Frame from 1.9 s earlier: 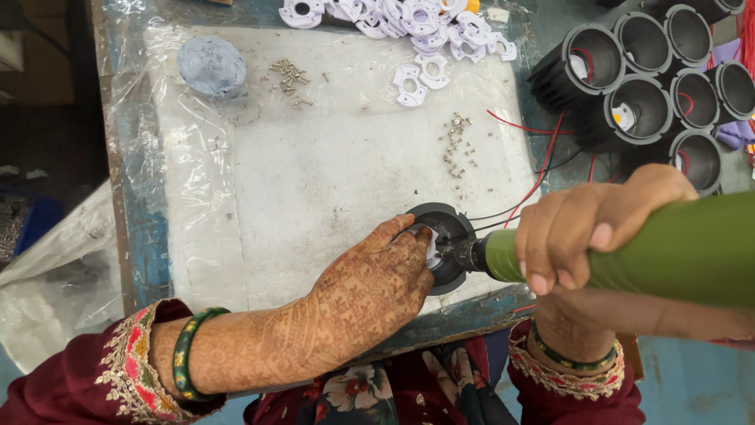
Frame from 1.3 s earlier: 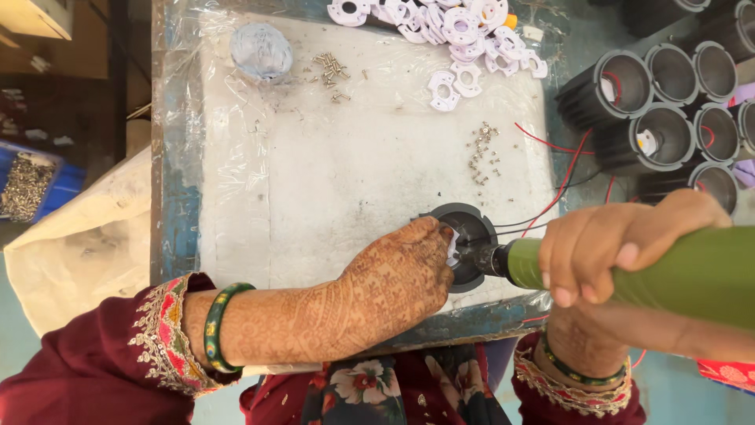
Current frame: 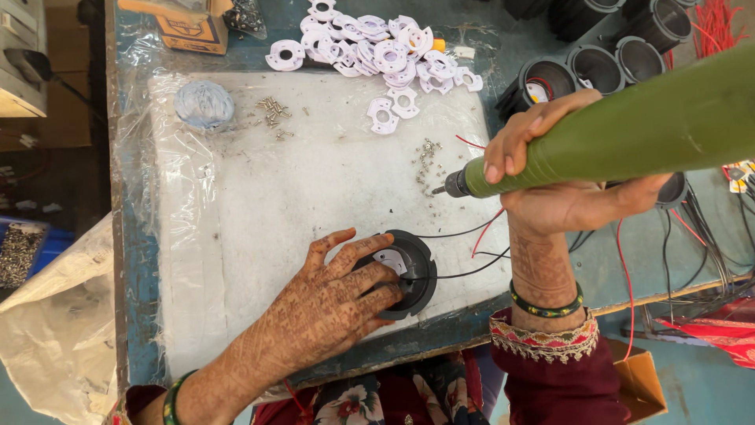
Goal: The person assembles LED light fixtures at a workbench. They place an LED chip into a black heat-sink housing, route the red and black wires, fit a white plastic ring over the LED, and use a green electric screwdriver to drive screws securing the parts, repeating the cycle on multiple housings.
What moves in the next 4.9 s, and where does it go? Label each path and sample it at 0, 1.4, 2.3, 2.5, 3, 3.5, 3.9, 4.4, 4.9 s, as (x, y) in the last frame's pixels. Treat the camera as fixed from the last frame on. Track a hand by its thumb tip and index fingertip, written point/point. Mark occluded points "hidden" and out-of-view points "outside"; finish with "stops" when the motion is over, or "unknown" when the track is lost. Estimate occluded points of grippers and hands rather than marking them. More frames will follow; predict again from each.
green electric screwdriver: (613, 136) (606, 149) (604, 186) (605, 215) (557, 239) (555, 232) (553, 231) (549, 228) (544, 231)
left hand: (381, 329)/(394, 299) (375, 322)/(388, 302) (375, 313)/(383, 310) (363, 316)/(375, 309) (368, 312)/(376, 298) (371, 315)/(378, 296) (363, 307)/(376, 296) (369, 311)/(378, 296) (367, 306)/(381, 286)
right hand: (680, 180)/(541, 142) (709, 191)/(556, 160) (753, 220)/(592, 175) (706, 240)/(646, 207) (677, 263)/(580, 224) (730, 271)/(548, 225) (734, 262)/(548, 220) (722, 264)/(541, 220) (690, 248)/(553, 205)

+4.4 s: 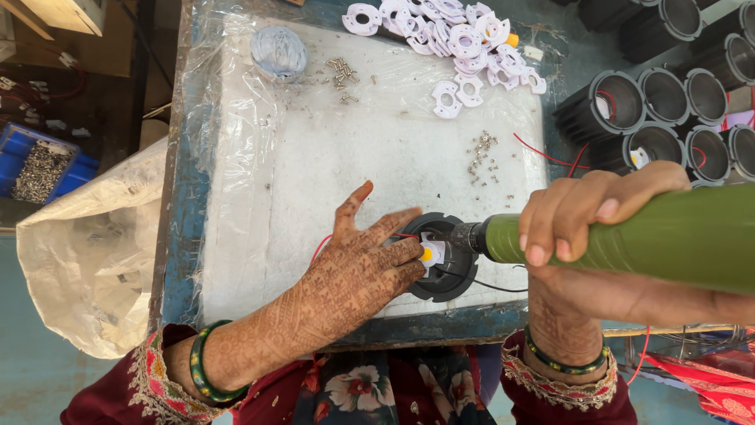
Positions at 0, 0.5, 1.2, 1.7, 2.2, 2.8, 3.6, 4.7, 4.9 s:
green electric screwdriver: (619, 236) (618, 237) (626, 238) (621, 235) (616, 235) (613, 240) (596, 213) (657, 275) (630, 278)
left hand: (403, 290)/(414, 276) (402, 284)/(418, 267) (408, 283)/(417, 269) (404, 284)/(419, 268) (396, 283)/(416, 264) (394, 286)/(414, 262) (405, 285)/(421, 264) (406, 294)/(447, 203) (407, 300)/(445, 209)
right hand: outside/(614, 226) outside/(635, 213) outside/(647, 226) outside/(628, 224) outside/(628, 225) (715, 259)/(638, 215) outside/(589, 196) outside/(608, 262) outside/(605, 263)

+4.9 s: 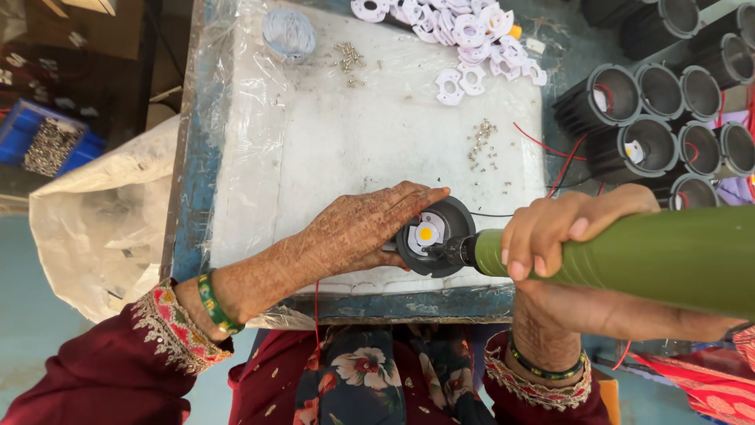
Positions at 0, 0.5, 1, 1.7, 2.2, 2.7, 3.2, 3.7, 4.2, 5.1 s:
green electric screwdriver: (613, 254) (597, 257) (600, 276) (721, 100) hidden hidden hidden outside stops
black housing with LED and wires: (433, 236) (435, 237) (435, 238) (437, 241) (437, 241) (437, 241) (437, 241) (422, 233) (489, 266) (483, 268)
left hand: (405, 278)/(444, 191) (412, 282)/(441, 189) (415, 277)/(440, 191) (392, 303)/(395, 234) (437, 266)/(449, 202) (444, 225)/(456, 221) (413, 116)/(419, 128) (468, 122)/(474, 142) (456, 278)/(464, 263) (489, 280)/(494, 257)
right hand: outside/(591, 240) (718, 361)/(568, 239) (527, 238)/(557, 234) (739, 164)/outside (512, 300)/(503, 294) (491, 290)/(481, 287) (441, 279)/(436, 273) (381, 266)/(442, 189) (442, 292)/(511, 230) (441, 287)/(512, 236)

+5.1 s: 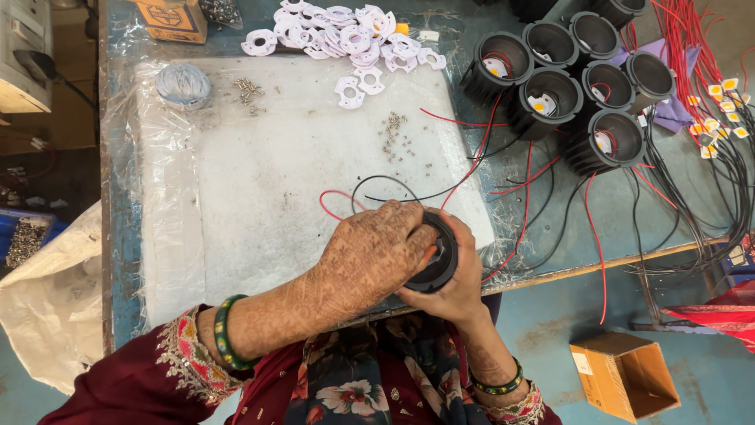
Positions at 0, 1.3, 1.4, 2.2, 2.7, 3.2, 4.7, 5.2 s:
black housing with LED and wires: (419, 250) (419, 255) (419, 254) (418, 250) (425, 246) (427, 239) (416, 223) (417, 222)
left hand: (424, 260)/(423, 236) (405, 292)/(416, 270) (402, 293)/(412, 271) (413, 284)/(427, 257) (413, 262)/(415, 244) (404, 254)/(410, 243) (390, 257)/(433, 201) (400, 264)/(431, 195)
right hand: (395, 282)/(445, 213) (394, 281)/(443, 216) (392, 284)/(443, 217) (400, 280)/(444, 214) (422, 287)/(435, 209) (471, 249)/(469, 235) (590, 331)/(591, 326) (538, 321)/(539, 317)

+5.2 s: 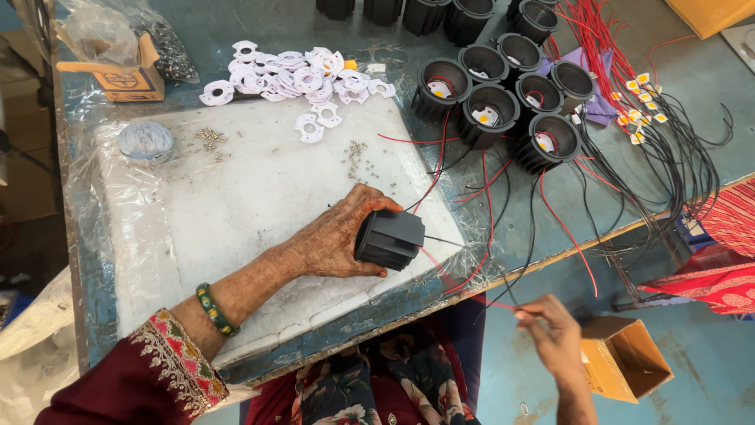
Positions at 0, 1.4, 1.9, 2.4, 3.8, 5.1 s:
black housing with LED and wires: (389, 238) (388, 261) (391, 258) (373, 257) (380, 273) (371, 269)
left hand: (381, 282)/(399, 212) (394, 294)/(408, 213) (404, 302)/(413, 223) (390, 300)/(376, 217) (366, 287)/(380, 271) (353, 265)/(365, 248)
right hand: (521, 316)/(522, 312) (470, 299)/(472, 296) (429, 301)/(430, 285) (430, 326)/(426, 318) (365, 307)/(394, 236) (360, 306)/(383, 234)

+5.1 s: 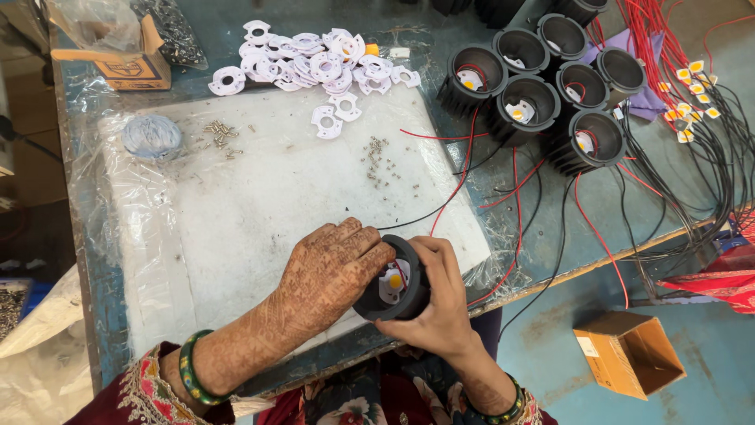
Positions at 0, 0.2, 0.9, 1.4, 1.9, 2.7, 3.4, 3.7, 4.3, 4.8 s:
black housing with LED and wires: (390, 280) (391, 277) (385, 279) (392, 275) (393, 278) (398, 283) (404, 291) (402, 292) (413, 276) (553, 213)
left hand: (372, 276)/(385, 257) (371, 283)/(388, 261) (363, 316)/(383, 278) (371, 303)/(393, 262) (372, 303)/(397, 260) (381, 306)/(410, 283) (403, 336)/(419, 302) (401, 363)/(415, 300) (413, 343)/(427, 304) (402, 321)/(414, 305)
right hand: (378, 317)/(404, 243) (379, 314)/(407, 242) (373, 313)/(403, 243) (377, 310)/(413, 240) (377, 312)/(414, 243) (384, 311)/(419, 245) (379, 328)/(423, 255) (378, 325)/(420, 255) (389, 314)/(425, 242) (520, 233)/(589, 204)

